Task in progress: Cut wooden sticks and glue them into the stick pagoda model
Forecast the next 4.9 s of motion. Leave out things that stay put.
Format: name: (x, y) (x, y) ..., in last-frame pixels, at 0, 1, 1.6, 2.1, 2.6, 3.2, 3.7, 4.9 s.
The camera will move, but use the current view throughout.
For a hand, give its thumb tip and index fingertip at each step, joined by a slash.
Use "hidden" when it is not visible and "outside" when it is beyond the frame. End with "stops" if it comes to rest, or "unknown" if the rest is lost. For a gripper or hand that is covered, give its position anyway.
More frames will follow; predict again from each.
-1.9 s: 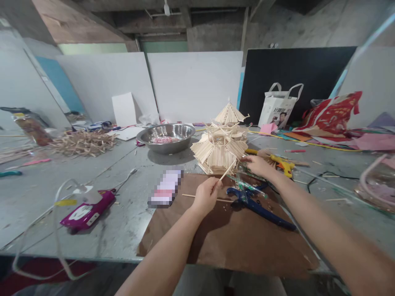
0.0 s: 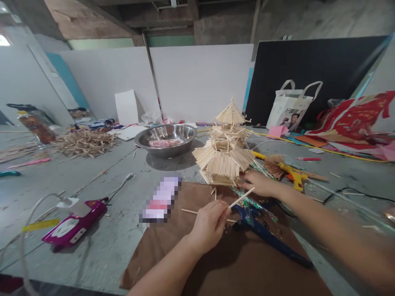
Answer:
blue-handled cutter: (256, 225) (257, 220) (264, 196) (282, 191) (277, 199) (253, 196) (249, 202) (245, 205)
wooden stick: (240, 199) (226, 186) (223, 182) (221, 182) (234, 186) (233, 187) (241, 192) (246, 196)
left hand: (227, 211)/(230, 218) (221, 199)/(221, 209) (219, 196)/(220, 203) (219, 195)/(222, 200) (232, 201)/(231, 209) (230, 201)/(230, 208) (236, 207)/(233, 218) (239, 211)/(233, 226)
right hand: (240, 184)/(238, 183) (260, 228)/(265, 220) (275, 215)/(270, 200) (279, 201)/(279, 204) (270, 217)/(264, 210) (257, 209)/(254, 191) (255, 215)/(249, 196) (254, 219)/(248, 200)

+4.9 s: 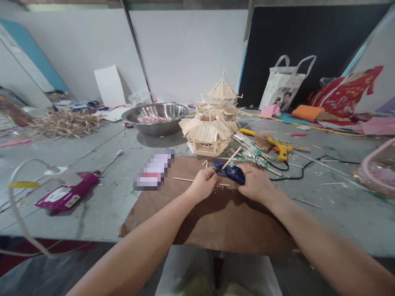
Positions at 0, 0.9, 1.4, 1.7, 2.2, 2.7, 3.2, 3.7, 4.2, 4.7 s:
left hand: (224, 172)/(218, 186) (223, 173)/(219, 185) (225, 177)/(220, 187) (226, 174)/(223, 179) (222, 173)/(220, 183) (220, 175)/(220, 183) (222, 176)/(222, 186) (221, 177)/(221, 186) (222, 176)/(220, 186) (222, 173)/(218, 183)

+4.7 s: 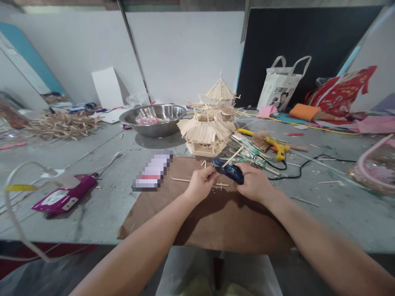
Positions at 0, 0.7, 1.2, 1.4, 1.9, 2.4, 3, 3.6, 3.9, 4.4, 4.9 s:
wooden stick: (231, 159) (233, 162) (234, 162) (234, 162) (234, 160) (234, 160) (232, 164) (238, 169) (238, 169) (221, 157) (213, 156)
left hand: (220, 174)/(217, 183) (220, 175)/(217, 187) (221, 176)/(217, 187) (221, 177)/(217, 187) (222, 176)/(219, 185) (214, 172)/(220, 169) (222, 177)/(218, 187) (221, 177)/(223, 177) (219, 176)/(221, 174) (212, 168)/(212, 175) (202, 170)/(203, 173)
right hand: (237, 182)/(233, 167) (238, 184)/(231, 167) (239, 184)/(232, 167) (238, 183)/(232, 168) (238, 184)/(235, 173) (236, 181)/(227, 163) (235, 180)/(228, 160) (238, 182)/(226, 159) (236, 182)/(226, 158) (237, 174)/(235, 154) (236, 171)/(239, 161)

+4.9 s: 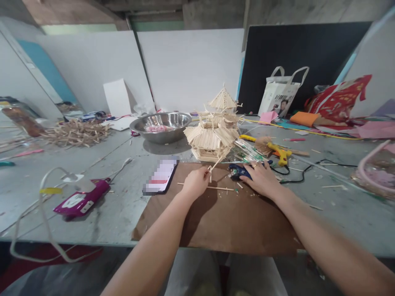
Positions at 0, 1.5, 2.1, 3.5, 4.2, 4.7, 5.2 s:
blue-handled cutter: (241, 172) (259, 168) stops
wooden stick: (219, 160) (228, 166) (230, 169) (233, 171) (233, 171) (233, 171) (226, 165)
short wooden stick: hidden (228, 172) (229, 175) (236, 171) stops
left hand: (209, 174)/(209, 177) (220, 175)/(224, 175) (222, 177)/(225, 179) (226, 178)/(228, 182) (224, 178)/(227, 180) (223, 178)/(227, 180) (218, 173)/(220, 175)
right hand: (241, 175)/(243, 165) (227, 172)/(230, 162) (230, 173)/(232, 164) (229, 172)/(232, 171) (230, 170)/(233, 171) (230, 170)/(233, 170) (229, 170)/(232, 166)

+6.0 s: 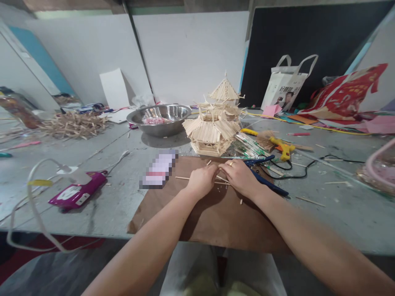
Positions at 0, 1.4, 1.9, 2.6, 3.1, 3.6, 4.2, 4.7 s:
long wooden stick: (204, 181) (204, 181) (204, 181) (198, 151) (200, 173) (213, 175) (214, 178) (214, 179)
short wooden stick: (222, 178) (218, 176) (219, 173) (218, 175) (225, 176) (228, 162) (230, 158) (229, 159)
left hand: (218, 172)/(216, 173) (199, 160)/(201, 160) (213, 171)/(212, 171) (201, 152)/(199, 155) (210, 157)/(208, 160) (222, 165)/(220, 169) (226, 168)/(225, 172) (227, 169)/(224, 175)
right hand: (223, 170)/(219, 170) (221, 175)/(220, 175) (222, 180)/(225, 180) (228, 177)/(223, 177) (231, 177)/(230, 178) (227, 161)/(229, 164) (228, 160)/(230, 162) (230, 160)/(226, 160)

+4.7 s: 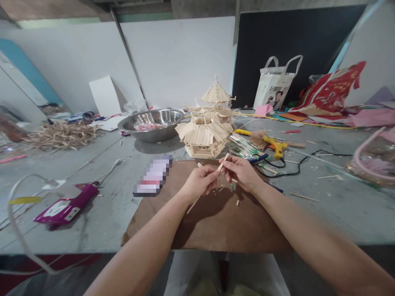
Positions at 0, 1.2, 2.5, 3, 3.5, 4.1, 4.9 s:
blue-handled cutter: (257, 163) (257, 163) (257, 163) (257, 163) (242, 169) (245, 150) (237, 148)
long wooden stick: (207, 183) (211, 180) (214, 172) (209, 162) (204, 161) (202, 159) (192, 156)
short wooden stick: (223, 162) (226, 163) (227, 162) (215, 174) (205, 190) stops
left hand: (221, 172)/(219, 178) (218, 173)/(221, 175) (215, 172)/(212, 184) (208, 166)/(208, 174) (204, 163)/(204, 170) (204, 162)/(204, 170) (195, 158)/(198, 168)
right hand: (223, 163)/(221, 163) (226, 160)/(224, 162) (228, 157)/(227, 160) (219, 174)/(213, 173) (246, 179)/(251, 173) (255, 158)/(254, 153) (234, 166)/(237, 170)

